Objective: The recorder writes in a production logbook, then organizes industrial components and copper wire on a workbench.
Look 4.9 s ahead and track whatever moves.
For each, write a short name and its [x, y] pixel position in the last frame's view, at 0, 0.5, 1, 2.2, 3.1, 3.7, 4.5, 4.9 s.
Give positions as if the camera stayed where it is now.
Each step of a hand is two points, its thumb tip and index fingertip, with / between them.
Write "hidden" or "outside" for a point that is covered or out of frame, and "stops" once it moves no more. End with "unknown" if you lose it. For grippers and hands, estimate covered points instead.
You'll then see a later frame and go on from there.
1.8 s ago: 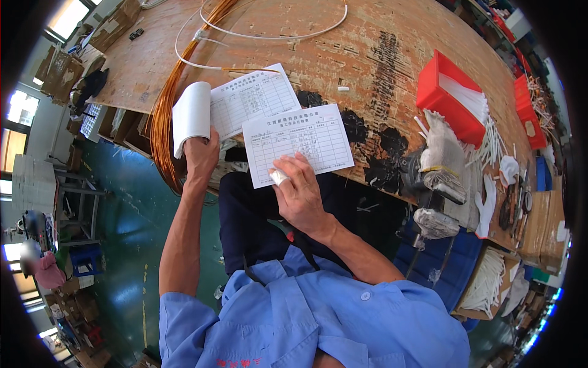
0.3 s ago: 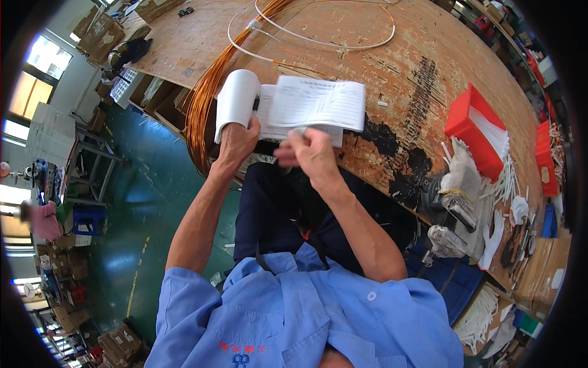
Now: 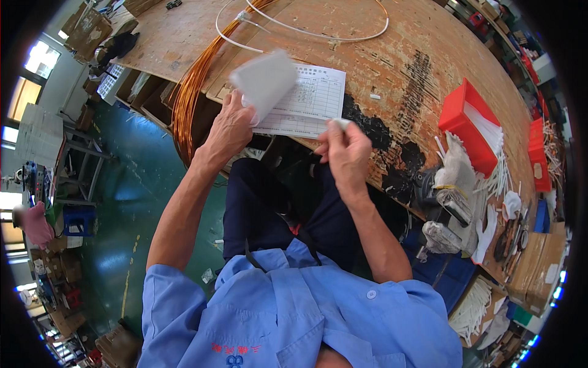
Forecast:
white production logbook: [280, 103] [285, 109] [269, 120] [246, 165] [233, 137] [233, 137] hidden hidden
loose printed form sheet: [314, 92] [305, 74] [284, 79] [257, 156] hidden hidden hidden hidden
left hand: [242, 124]/[258, 98] [255, 111]/[233, 105] [224, 120]/[233, 116] [244, 169]/[244, 166] [295, 224]/[276, 203] [268, 186]/[265, 177] [184, 23]/[177, 15] [185, 15]/[178, 8]
right hand: [330, 123]/[323, 127] [316, 124]/[336, 104] [306, 100]/[326, 79] [314, 118]/[320, 112] [311, 116]/[311, 110] [312, 116]/[312, 112] [297, 24]/[301, 15] [299, 27]/[304, 18]

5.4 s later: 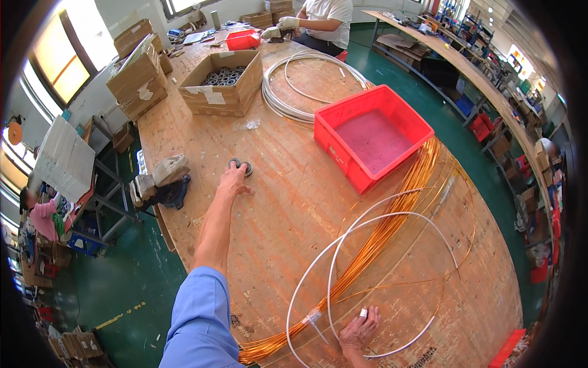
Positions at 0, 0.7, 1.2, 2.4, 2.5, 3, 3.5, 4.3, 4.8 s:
dark stacked ring core: [246, 169] [245, 173] [247, 202] outside outside outside stops
dark stacked ring core: [234, 164] [233, 170] hidden outside outside stops
white-sleeved copper wire: [331, 271] [331, 271] [331, 271] [331, 271] [331, 271] [331, 271] [309, 289] [275, 330] outside
white-sleeved copper wire: [312, 262] [312, 262] [312, 262] [312, 262] [312, 262] [312, 262] [297, 262] [272, 321] outside
left hand: [250, 194]/[245, 168] [251, 194]/[244, 173] [251, 208]/[243, 202] outside outside outside [335, 319]/[319, 312] outside outside
right hand: [357, 319]/[367, 308] [356, 319]/[368, 308] [357, 317]/[367, 308] outside outside outside outside outside outside

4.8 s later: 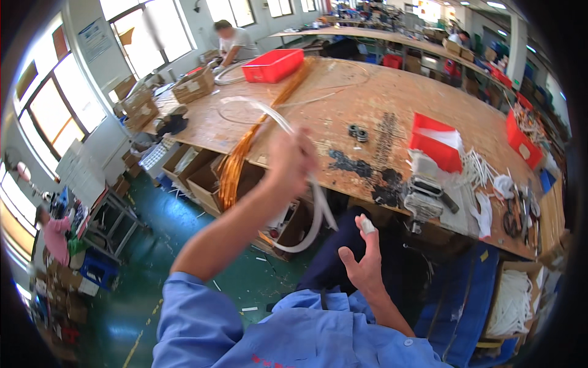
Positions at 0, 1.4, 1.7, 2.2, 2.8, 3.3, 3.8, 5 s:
dark stacked ring core: [362, 136] [362, 136] [362, 136] [362, 136] [390, 148] [423, 163] [431, 184] [420, 183]
white-sleeved copper wire: [299, 143] [512, 148] [481, 165] [479, 173] stops
white-sleeved copper wire: [317, 207] [519, 165] [499, 183] [477, 168] [474, 164] stops
left hand: [302, 128]/[306, 130] [430, 20]/[433, 25] [438, 69]/[439, 73] [382, 110]/[373, 106] [383, 137]/[377, 145] [419, 179]/[416, 170] [420, 193]/[424, 178] [420, 198]/[429, 176]

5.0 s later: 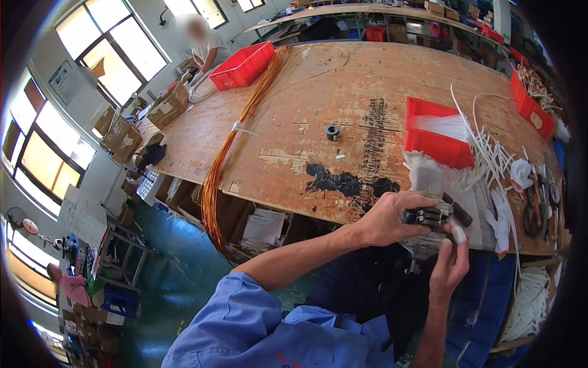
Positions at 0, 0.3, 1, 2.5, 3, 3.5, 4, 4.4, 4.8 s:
white-sleeved copper wire: [487, 161] [487, 161] [487, 161] [528, 179] [450, 234] [358, 233] [357, 247] [339, 247] [345, 244]
metal vise handle: [413, 268] [414, 268] [432, 270] stops
left hand: [422, 233]/[434, 202] [423, 235]/[435, 203] [418, 234]/[432, 202] [433, 202]/[433, 187] [421, 134]/[439, 144] [345, 139]/[366, 141] [359, 184]/[374, 187] [332, 172]/[345, 174] [337, 166]/[344, 170]
right hand: [444, 241]/[449, 225] [409, 271]/[408, 259] [426, 273]/[435, 258] [511, 178]/[511, 181] [460, 261]/[467, 248] [390, 351]/[383, 352] [370, 292]/[364, 291] [363, 310]/[359, 309] [360, 312]/[356, 311]

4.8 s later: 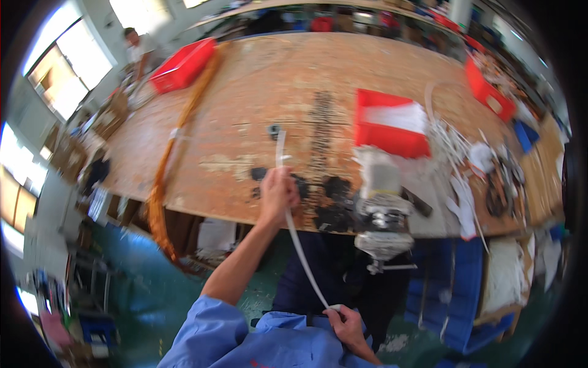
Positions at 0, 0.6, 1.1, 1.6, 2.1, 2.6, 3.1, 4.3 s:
white-sleeved copper wire: [300, 253] [309, 242] [307, 248] [302, 248] [306, 249] [306, 247] [311, 252] [312, 255]
left hand: [281, 168]/[288, 171] [275, 149]/[283, 153] [280, 155]/[286, 148] [279, 156]/[285, 152] [276, 153]/[286, 153] [272, 155]/[281, 152] [269, 155]/[276, 154] [270, 158]/[275, 158]
right hand: [329, 311]/[325, 311] [329, 312]/[327, 315] [338, 310]/[332, 313] [334, 312]/[330, 312] [339, 312]/[334, 314] [340, 310]/[335, 310] [345, 312]/[340, 313] [342, 320]/[341, 321]

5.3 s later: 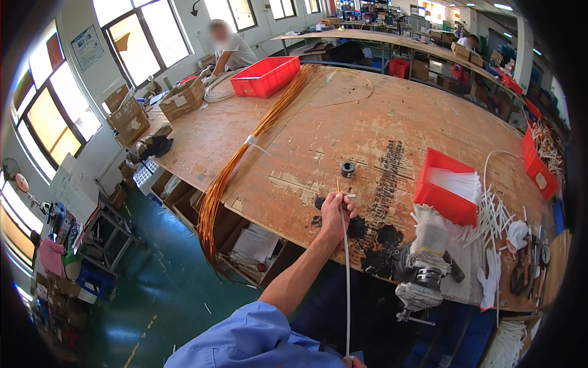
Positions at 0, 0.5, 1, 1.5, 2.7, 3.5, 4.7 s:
dark stacked ring core: [347, 169] [347, 169] [347, 169] [347, 169] [352, 168] [381, 175] [381, 175]
white-sleeved copper wire: [348, 290] [352, 296] [357, 262] [487, 245] [497, 234] stops
left hand: [339, 191]/[343, 193] [348, 186]/[351, 189] [465, 135]/[466, 136] [388, 209]/[386, 197] [353, 180]/[341, 158] [301, 177]/[294, 164] [299, 211]/[301, 190]
right hand: [348, 359]/[345, 365] [357, 365]/[354, 365] outside [503, 266]/[512, 257] [417, 265]/[418, 260] [418, 261]/[421, 259] [422, 264]/[416, 259]

